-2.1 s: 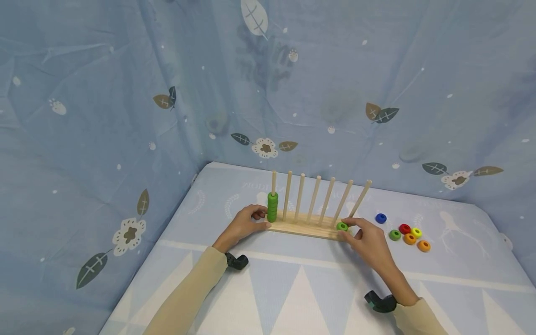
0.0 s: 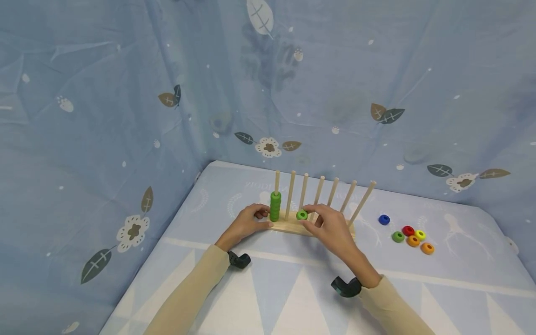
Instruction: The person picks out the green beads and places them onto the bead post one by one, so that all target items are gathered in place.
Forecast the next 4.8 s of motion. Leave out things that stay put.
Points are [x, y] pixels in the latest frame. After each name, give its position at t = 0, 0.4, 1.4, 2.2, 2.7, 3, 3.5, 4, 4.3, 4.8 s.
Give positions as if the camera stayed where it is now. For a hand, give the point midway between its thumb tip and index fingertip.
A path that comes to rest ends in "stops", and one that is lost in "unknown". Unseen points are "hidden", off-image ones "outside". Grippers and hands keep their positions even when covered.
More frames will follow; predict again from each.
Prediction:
green bead: [302, 215] [295, 212] [286, 198] [280, 182] [280, 172] [279, 170] [276, 190] stops
right hand: [298, 217] [291, 213] [283, 198] [276, 183] [276, 173] [275, 171] [276, 176] [283, 185] [290, 192] [302, 200]

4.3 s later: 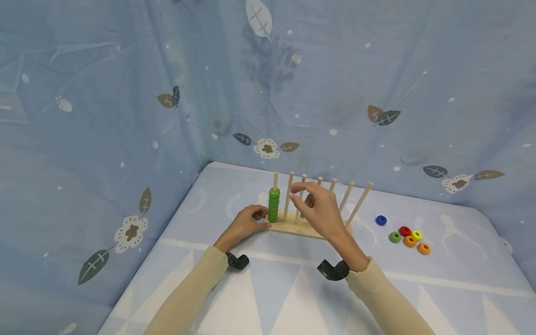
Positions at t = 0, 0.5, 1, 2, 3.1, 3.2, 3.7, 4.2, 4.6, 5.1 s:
right hand: [288, 192] [300, 201] [313, 210] [346, 222] [385, 232] [387, 233] [389, 235] [391, 239] [390, 240] [385, 241]

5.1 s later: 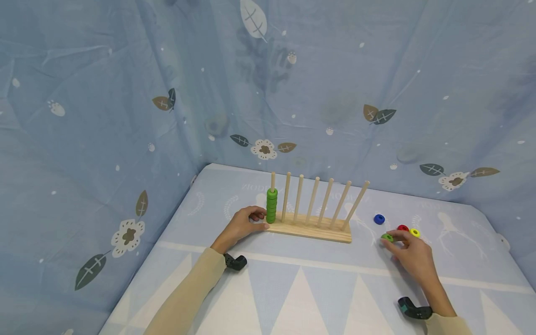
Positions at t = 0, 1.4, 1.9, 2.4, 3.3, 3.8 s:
green bead: [387, 238] [368, 235] [359, 233] [353, 234] [342, 232] [332, 229]
right hand: [383, 240] [365, 236] [356, 235] [350, 236] [338, 233] [329, 231]

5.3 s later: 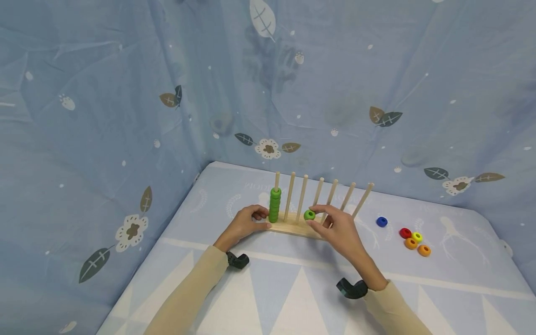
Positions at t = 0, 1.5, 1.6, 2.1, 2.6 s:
green bead: [310, 215] [288, 192] [287, 190] [281, 176] [279, 171]
right hand: [306, 217] [284, 194] [283, 192] [278, 178] [275, 172]

